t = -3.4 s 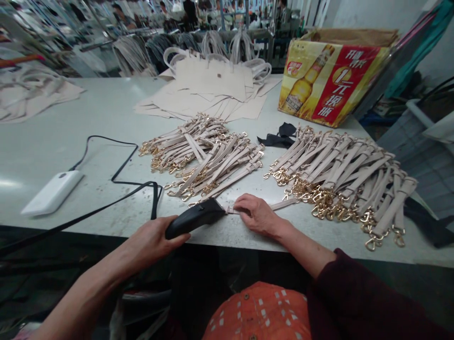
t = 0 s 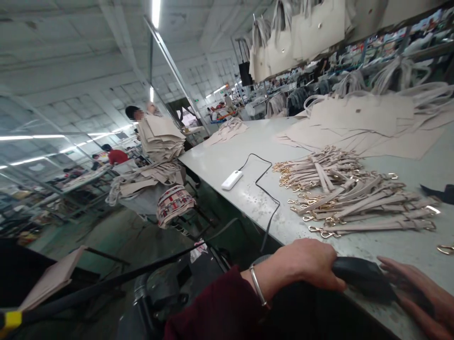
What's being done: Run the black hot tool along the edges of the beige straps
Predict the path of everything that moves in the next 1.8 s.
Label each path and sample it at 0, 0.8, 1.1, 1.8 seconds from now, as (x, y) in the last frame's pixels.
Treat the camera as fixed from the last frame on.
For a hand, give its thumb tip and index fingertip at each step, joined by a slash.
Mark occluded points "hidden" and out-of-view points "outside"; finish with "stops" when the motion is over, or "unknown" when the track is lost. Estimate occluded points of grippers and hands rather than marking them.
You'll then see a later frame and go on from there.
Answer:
black handheld hot tool: (358, 276) (361, 272) (354, 268) (330, 247)
beige strap with gold clasps: (404, 288) (411, 294) (426, 303) (420, 291)
left hand: (349, 295)/(330, 276) (350, 292)/(329, 276) (337, 283)/(322, 271) (322, 260)/(312, 258)
right hand: (395, 296)/(382, 264) (397, 293)/(378, 263) (396, 290)/(376, 260) (409, 291)/(380, 249)

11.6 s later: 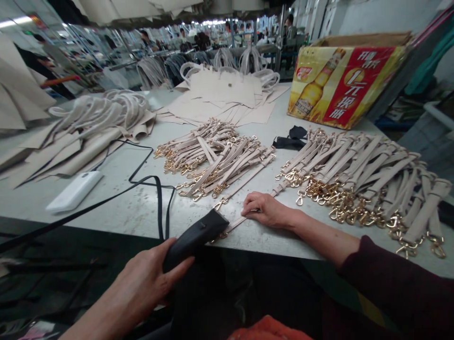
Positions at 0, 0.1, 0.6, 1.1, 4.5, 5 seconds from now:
black handheld hot tool: (195, 240) (190, 240) (213, 235) (221, 229) (208, 250) (206, 238)
left hand: (193, 256)/(188, 256) (188, 259)/(185, 258) (207, 252)/(201, 253) (215, 245)/(209, 250) (205, 265)/(197, 268) (208, 255)/(199, 260)

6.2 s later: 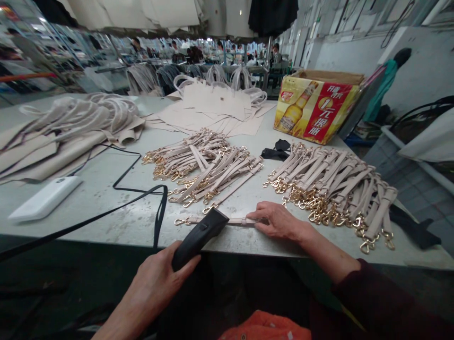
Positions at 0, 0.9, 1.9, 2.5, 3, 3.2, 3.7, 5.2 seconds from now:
black handheld hot tool: (199, 238) (222, 235) (224, 235) (232, 234) (227, 226) (228, 224) (229, 221) (190, 261)
beige strap with gold clasps: (233, 222) (219, 222) (220, 223) (222, 223) (219, 217) (220, 217) (221, 217) (347, 181)
left hand: (196, 256)/(189, 260) (215, 250)/(211, 253) (215, 251)/(210, 252) (221, 251)/(218, 253) (218, 239)/(217, 239) (219, 236)/(220, 234) (221, 233)/(218, 236) (184, 284)/(176, 293)
right hand: (257, 224)/(247, 221) (253, 227)/(248, 225) (253, 227)/(248, 220) (257, 224)/(252, 220) (256, 221)/(252, 215) (256, 220)/(251, 215) (257, 220)/(252, 216) (338, 174)/(336, 158)

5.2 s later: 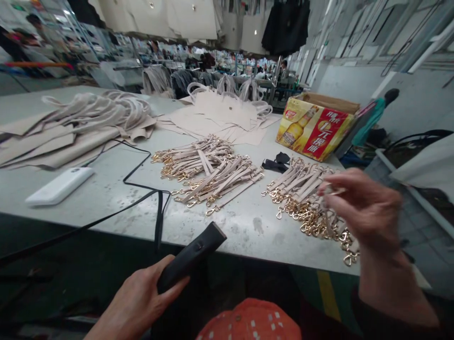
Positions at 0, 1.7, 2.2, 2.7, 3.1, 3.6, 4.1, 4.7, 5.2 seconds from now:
black handheld hot tool: (192, 257) (206, 240) (207, 238) (204, 232) (202, 230) (196, 237) (199, 239) (202, 231) (201, 232)
beige strap with gold clasps: (330, 200) (269, 235) (266, 235) (266, 235) (264, 235) (261, 235) (264, 235) stops
left hand: (185, 276)/(177, 284) (188, 256)/(191, 252) (189, 253)/(191, 249) (189, 242)/(189, 241) (187, 240)/(188, 239) (179, 247)/(180, 246) (179, 252)/(183, 248) (184, 237)/(190, 231) (179, 238)/(190, 229)
right hand: (324, 194)/(323, 182) (235, 234)/(236, 235) (236, 227)/(236, 231) (238, 230)/(233, 227) (236, 234)/(236, 234) (238, 238)/(238, 238) stops

